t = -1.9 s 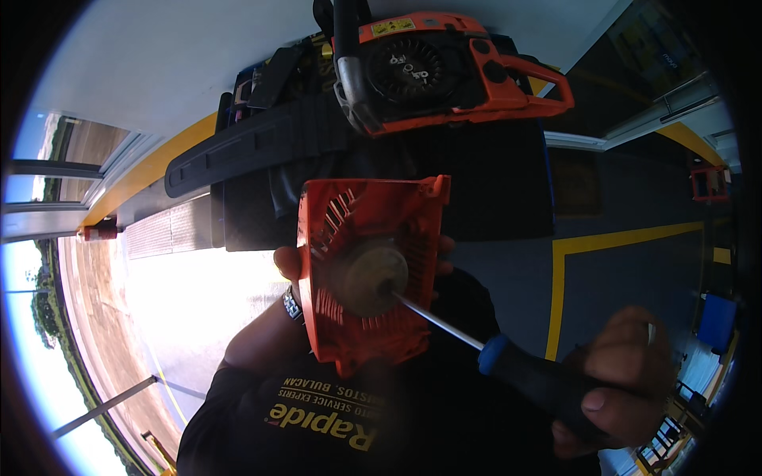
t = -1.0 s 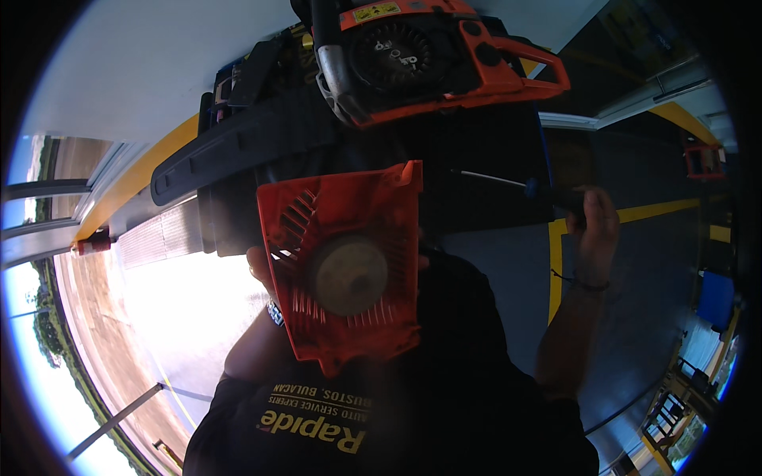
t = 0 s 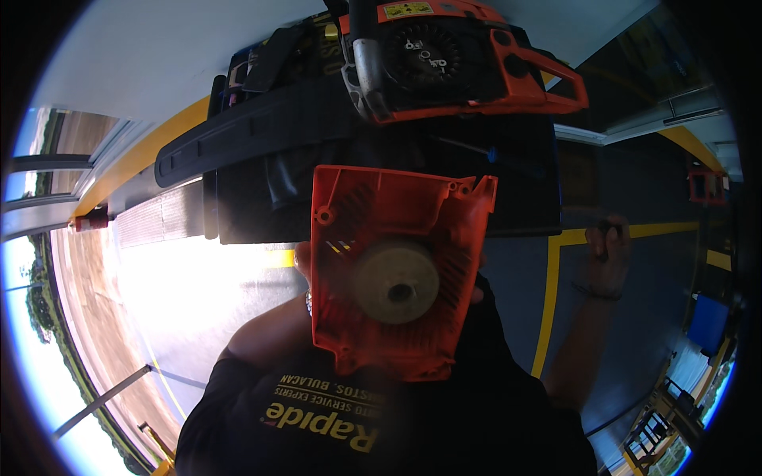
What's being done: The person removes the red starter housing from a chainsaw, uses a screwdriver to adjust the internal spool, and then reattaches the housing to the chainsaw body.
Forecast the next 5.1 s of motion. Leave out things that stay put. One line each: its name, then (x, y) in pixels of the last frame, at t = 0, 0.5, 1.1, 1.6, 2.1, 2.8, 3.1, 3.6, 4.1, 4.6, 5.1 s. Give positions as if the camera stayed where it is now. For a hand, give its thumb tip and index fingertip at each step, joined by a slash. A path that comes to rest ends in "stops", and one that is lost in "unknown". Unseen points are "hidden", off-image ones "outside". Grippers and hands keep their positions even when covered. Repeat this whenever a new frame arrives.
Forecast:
red chainsaw starter housing with spool: (398, 271) (388, 273) (370, 278) (385, 273) (417, 261) (400, 264) (405, 262) (431, 258) (391, 244) (442, 249) (391, 244)
black starter cord pull handle: (601, 239) (674, 316) (621, 247) (603, 256) (528, 243) (645, 268) (620, 264) (516, 251) (638, 269) (516, 242) (668, 327)
left hand: (299, 229)/(455, 221) (307, 234)/(454, 239) (291, 247)/(441, 234) (271, 264)/(403, 215) (301, 239)/(426, 178) (304, 214)/(427, 172) (311, 211)/(420, 178) (336, 195)/(455, 172) (310, 200)/(407, 166) (349, 176)/(466, 166) (295, 198)/(409, 161)
right hand: (615, 230)/(606, 216) (679, 284)/(678, 278) (631, 233)/(622, 230) (611, 247)/(609, 241) (501, 251)/(511, 234) (647, 258)/(647, 256) (663, 307)/(671, 299) (507, 239)/(503, 231) (657, 256)/(648, 251) (528, 225)/(521, 221) (667, 313)/(676, 301)

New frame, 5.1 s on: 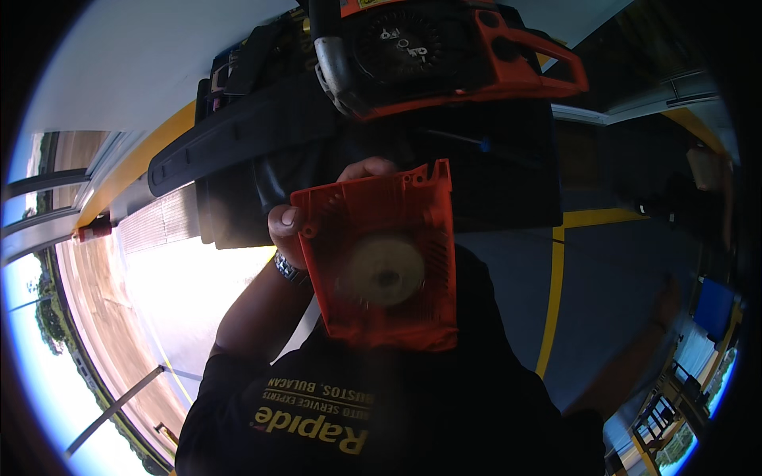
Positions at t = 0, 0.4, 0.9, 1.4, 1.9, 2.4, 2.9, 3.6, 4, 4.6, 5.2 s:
red chainsaw starter housing with spool: (380, 257) (433, 274) (409, 300) (403, 336) (427, 310) (370, 294) (402, 296) (381, 290) (399, 298) (395, 295) (432, 281)
black starter cord pull handle: (667, 297) (529, 234) (587, 201) (659, 248) (655, 254) (650, 259) (509, 244) (481, 225) (506, 250) (653, 253) (514, 238)
left hand: (272, 220)/(391, 164) (356, 232)/(470, 180) (326, 316)/(479, 207) (324, 405)/(503, 296) (282, 330)/(452, 244) (278, 264)/(400, 215) (300, 239)/(421, 204) (250, 277)/(376, 191) (266, 271)/(411, 191) (310, 236)/(414, 198) (357, 199)/(469, 185)
right hand: (665, 284)/(673, 271) (532, 227)/(523, 214) (601, 188)/(585, 183) (644, 223)/(639, 214) (558, 263)/(539, 188) (661, 246)/(655, 243) (588, 244)/(557, 198) (677, 250)/(669, 230) (608, 209)/(574, 182) (666, 239)/(657, 235) (527, 242)/(521, 216)

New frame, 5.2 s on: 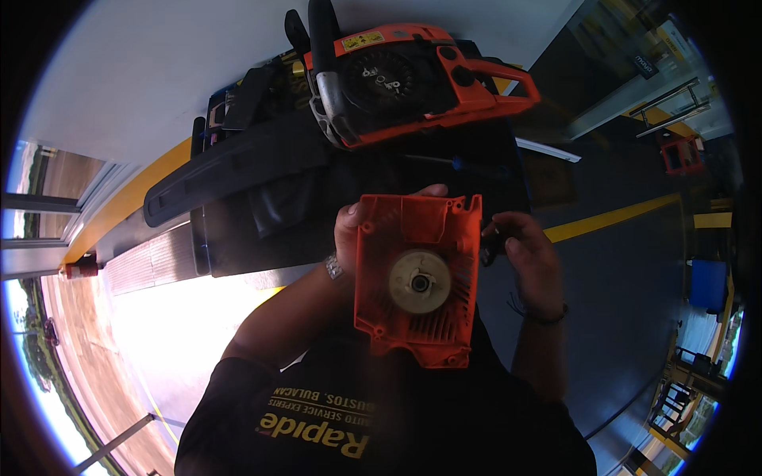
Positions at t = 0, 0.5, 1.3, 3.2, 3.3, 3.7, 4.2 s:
red chainsaw starter housing with spool: (418, 276) (401, 268) hidden (423, 242) (422, 241) (413, 236) (378, 229)
black starter cord pull handle: (493, 240) (626, 296) (681, 324) hidden hidden hidden hidden
left hand: (351, 202)/(446, 193) (315, 215)/(427, 181) unknown
right hand: (505, 241)/(498, 220) (553, 230)/(542, 205) (679, 317)/(683, 305) (467, 281)/(482, 242) (456, 290)/(467, 254) (446, 284)/(430, 262) (492, 186)/(496, 162)

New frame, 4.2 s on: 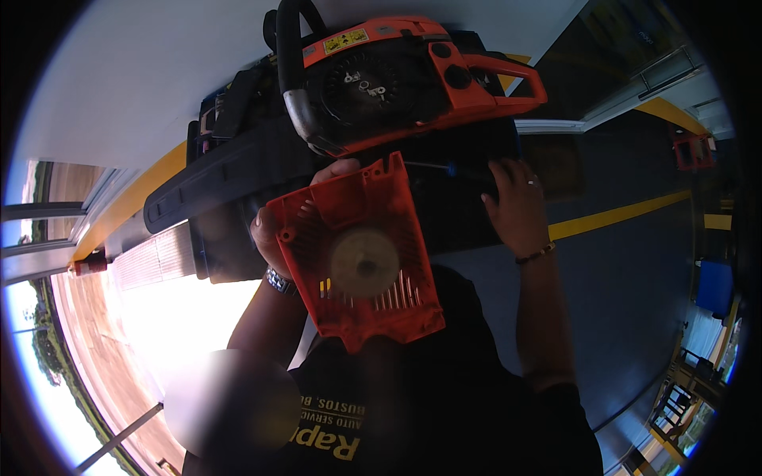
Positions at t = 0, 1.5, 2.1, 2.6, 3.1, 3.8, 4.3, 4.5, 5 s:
red chainsaw starter housing with spool: (357, 252) (291, 250) (298, 248) (306, 239) (287, 258) (346, 285) (347, 284) (357, 282) hidden
blue and black screwdriver: (452, 169) (459, 297) (454, 316) (468, 306) (470, 195) (445, 183) stops
black starter cord pull handle: hidden hidden hidden hidden hidden (613, 210) (612, 218) (620, 231) (635, 238)
left hand: (251, 211)/(357, 161) (211, 206)/(278, 149) (209, 204)/(272, 150) (233, 200)/(293, 148) (170, 273)/(250, 169) (248, 235)/(363, 185) (251, 238)/(370, 184) (256, 237)/(373, 189) unknown
right hand: (491, 191)/(495, 165) (549, 346)/(583, 322) (518, 371)/(540, 380) (530, 362)/(568, 353) (513, 209)/(512, 197) (622, 186)/(610, 191) (617, 210)/(606, 208) (624, 218)/(613, 215) (627, 219)/(622, 215)

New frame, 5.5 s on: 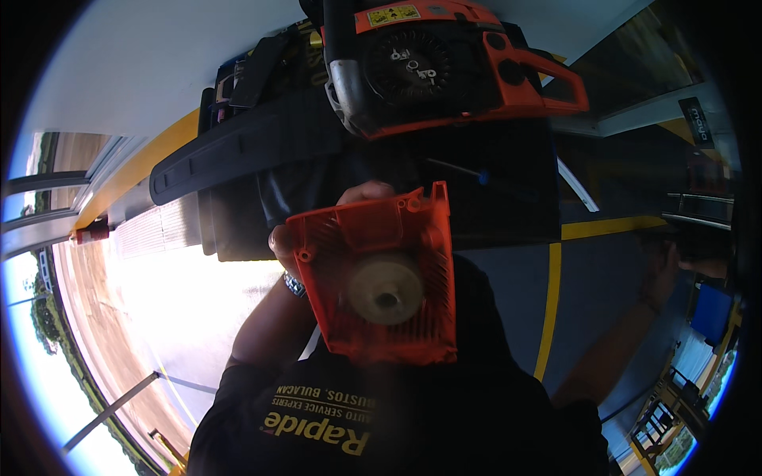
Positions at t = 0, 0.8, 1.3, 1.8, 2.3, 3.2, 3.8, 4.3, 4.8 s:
red chainsaw starter housing with spool: hidden (398, 278) hidden hidden hidden (395, 285) (392, 284) (417, 278) (434, 258)
black starter cord pull handle: (657, 257) (566, 229) (574, 227) (573, 231) (573, 236) (630, 237) (642, 250) (518, 237) (518, 214)
right hand: (665, 237)/(659, 235) (574, 224)/(563, 212) (600, 219)/(590, 214) (584, 267)/(560, 228) (594, 231)/(576, 228) (640, 218)/(627, 220) (642, 231)/(634, 231) (538, 264)/(525, 230) (483, 298)/(483, 263)

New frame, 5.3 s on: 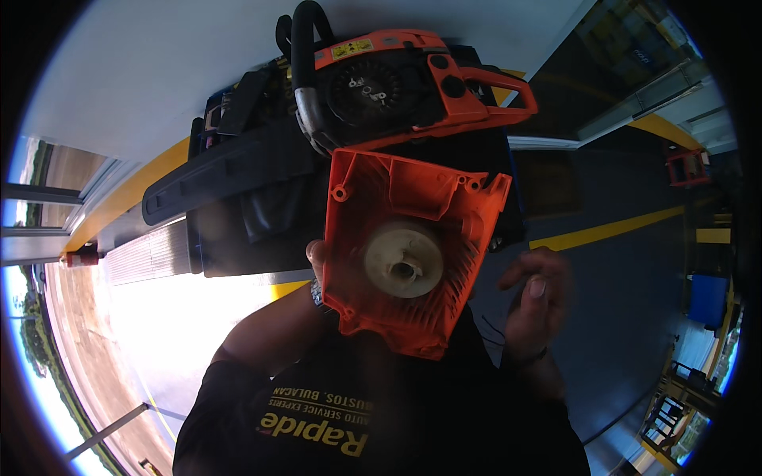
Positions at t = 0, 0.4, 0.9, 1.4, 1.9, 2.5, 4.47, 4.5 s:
red chainsaw starter housing with spool: (408, 251) (501, 231) (521, 188) (498, 202) (464, 193) (514, 265) (374, 263) (374, 262)
black starter cord pull handle: (542, 213) (609, 216) (599, 99) (506, 26) outside (421, 152) (284, 257) (284, 256)
left hand: (325, 243)/(397, 219) (387, 229)/(487, 196) (435, 266)/(477, 191) (366, 236)/(413, 154) (296, 230)/(373, 154) (314, 230)/(365, 136) (287, 270)/(329, 235) (288, 270)/(329, 234)
right hand: (509, 286)/(519, 247) (585, 297)/(602, 221) (637, 302)/(619, 230) (718, 327)/(655, 153) (488, 453)/(565, 231) (550, 267)/(496, 185) (355, 279)/(392, 267) (354, 278)/(392, 268)

